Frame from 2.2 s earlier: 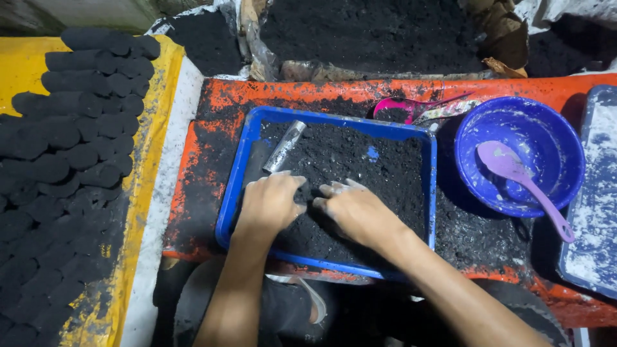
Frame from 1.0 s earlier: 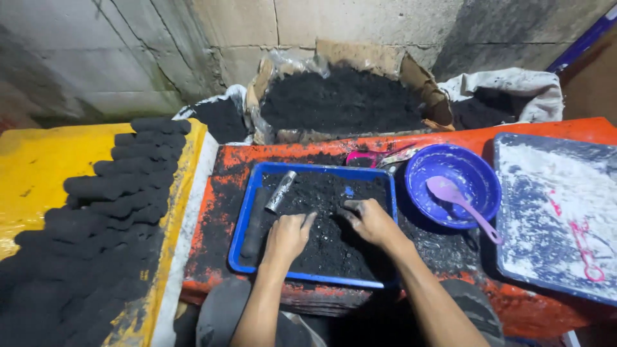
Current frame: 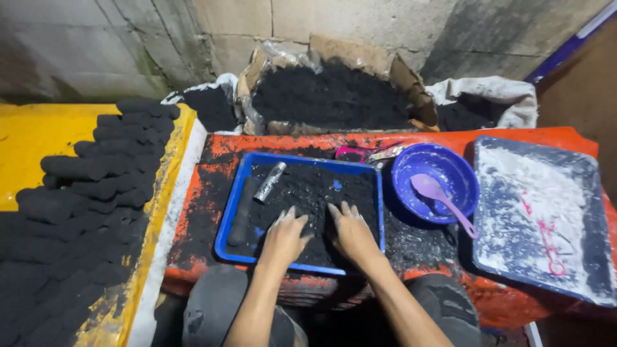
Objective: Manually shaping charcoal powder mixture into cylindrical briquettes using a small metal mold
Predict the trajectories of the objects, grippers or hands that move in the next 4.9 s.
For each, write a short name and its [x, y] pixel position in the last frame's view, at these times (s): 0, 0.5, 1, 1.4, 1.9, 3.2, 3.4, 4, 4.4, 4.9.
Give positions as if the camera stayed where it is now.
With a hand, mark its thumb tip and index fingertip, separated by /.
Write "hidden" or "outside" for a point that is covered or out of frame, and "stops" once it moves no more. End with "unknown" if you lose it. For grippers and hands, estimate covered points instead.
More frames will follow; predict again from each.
left hand: [310, 238]/[309, 217] [309, 228]/[307, 225] [306, 208]/[289, 198] [296, 199]/[286, 193] [301, 205]/[291, 196] [291, 205]/[283, 197] [286, 207]/[285, 194] [292, 201]/[283, 197] [302, 214]/[292, 210] [295, 204]/[288, 203]
right hand: [337, 240]/[332, 204] [344, 225]/[343, 199] [337, 210]/[340, 193] [336, 211]/[334, 198] [334, 214]/[334, 198] [328, 234]/[315, 199] [328, 234]/[314, 198] [327, 235]/[314, 199] [321, 234]/[315, 200] [330, 201]/[328, 195]

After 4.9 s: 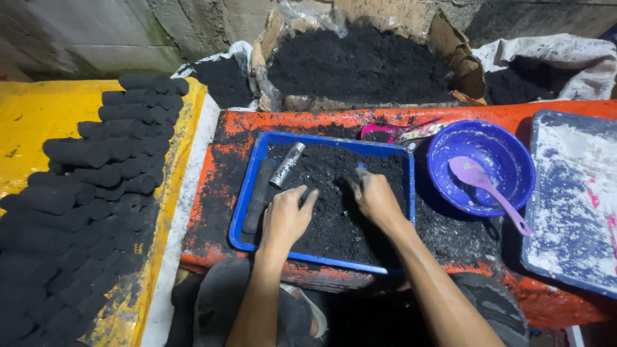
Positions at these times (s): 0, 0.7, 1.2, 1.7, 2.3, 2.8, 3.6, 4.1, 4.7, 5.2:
left hand: [314, 192]/[305, 189] [338, 227]/[343, 201] [342, 230]/[344, 209] [340, 223]/[341, 211] [334, 199]/[327, 194] [322, 194]/[318, 189] [313, 188]/[305, 193] [309, 185]/[299, 182] [320, 215]/[318, 194] [323, 198]/[310, 195]
right hand: [354, 187]/[352, 179] [351, 186]/[363, 182] [341, 203]/[353, 177] [361, 188]/[361, 178] [350, 189]/[353, 178] [348, 193]/[345, 180] [338, 204]/[330, 190] [344, 191]/[339, 169] [354, 195]/[347, 170] [344, 212]/[333, 188]

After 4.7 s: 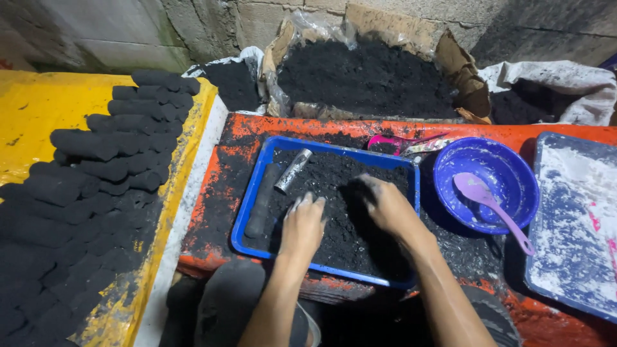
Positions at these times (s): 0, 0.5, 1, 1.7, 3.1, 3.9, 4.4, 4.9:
left hand: [325, 221]/[324, 200] [329, 204]/[316, 201] [340, 209]/[314, 195] [325, 210]/[315, 196] [371, 204]/[340, 179] [332, 230]/[336, 199] [318, 211]/[314, 188] [331, 196]/[324, 209]
right hand: [361, 202]/[355, 177] [348, 219]/[338, 195] [360, 238]/[369, 189] [351, 212]/[345, 189] [355, 182]/[359, 168] [354, 238]/[339, 191] [348, 210]/[346, 184] [356, 185]/[353, 191]

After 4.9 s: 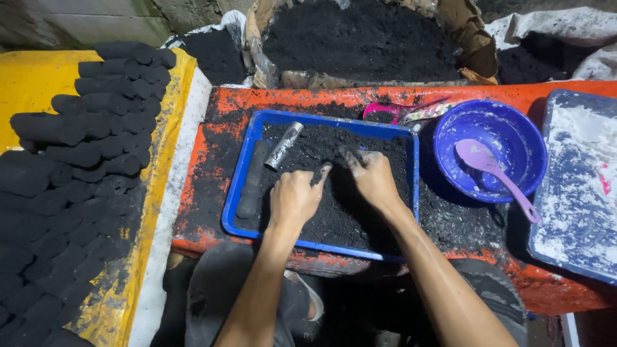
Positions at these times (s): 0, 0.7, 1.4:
left hand: [323, 173]/[317, 187] [321, 169]/[307, 168] [318, 170]/[307, 174]
right hand: [351, 159]/[348, 167] [336, 179]/[336, 161] [328, 201]/[325, 168]

